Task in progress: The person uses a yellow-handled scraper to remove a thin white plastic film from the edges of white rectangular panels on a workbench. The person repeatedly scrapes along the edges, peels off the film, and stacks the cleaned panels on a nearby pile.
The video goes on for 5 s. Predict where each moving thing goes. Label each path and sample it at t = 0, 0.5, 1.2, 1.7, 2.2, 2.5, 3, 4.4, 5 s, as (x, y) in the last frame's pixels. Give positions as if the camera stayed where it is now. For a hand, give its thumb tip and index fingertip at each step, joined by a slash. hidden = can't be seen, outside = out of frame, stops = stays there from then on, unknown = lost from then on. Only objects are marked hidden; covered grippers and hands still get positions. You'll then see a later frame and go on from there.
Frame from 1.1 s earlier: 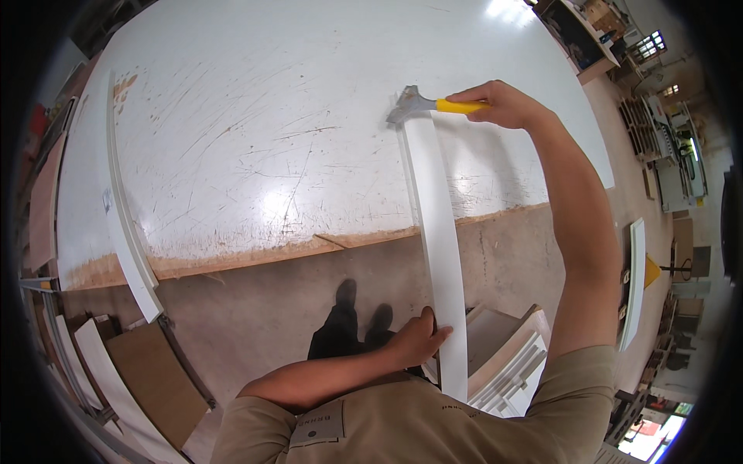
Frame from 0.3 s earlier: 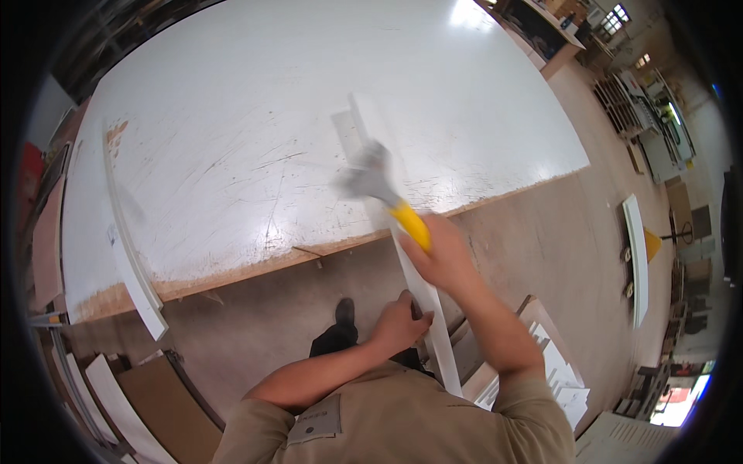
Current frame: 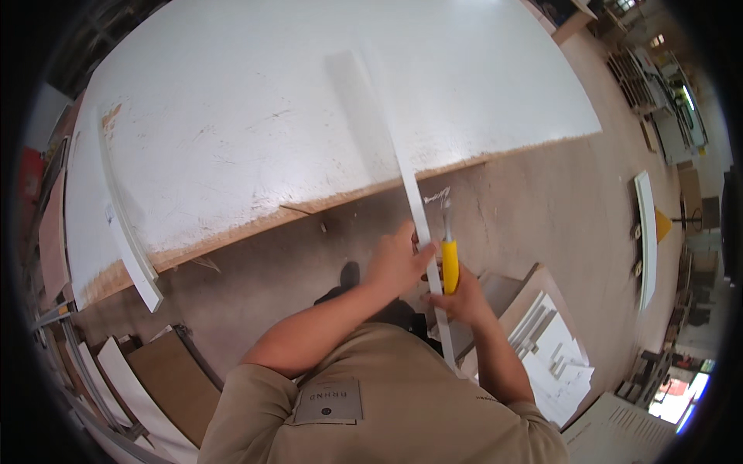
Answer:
yellow-handled scraper: (449, 244) (487, 230) (456, 241) (443, 201) (410, 101) (396, 65) (411, 10) (449, 250) (484, 264)
long narrow white panel: (418, 215) (432, 227) (437, 230) (438, 226) (436, 202) (436, 190) (436, 184) (516, 166) (466, 272)
left hand: (432, 246)/(418, 239) (444, 287)/(436, 293) (450, 290)/(444, 291) (448, 292)/(441, 295) (446, 301)/(443, 300) (445, 305)/(443, 302) (447, 298)/(446, 287) (324, 295)/(314, 289) (310, 282)/(277, 262)
right hand: (425, 297)/(433, 264) (454, 258)/(458, 250) (475, 283)/(465, 244) (462, 237)/(450, 198) (437, 121)/(422, 100) (414, 77)/(402, 60) (405, 46)/(418, 35) (515, 254)/(530, 245) (504, 296)/(510, 275)

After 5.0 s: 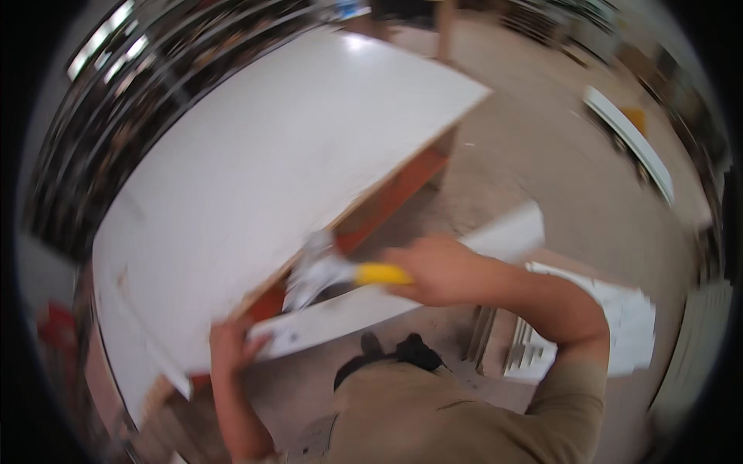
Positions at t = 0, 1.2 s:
yellow-handled scraper: (360, 274) (366, 224)
long narrow white panel: (401, 290) (372, 245)
left hand: (273, 336)/(252, 330) (413, 298)/(422, 304)
right hand: (391, 291)/(397, 273) (381, 238)/(377, 219)

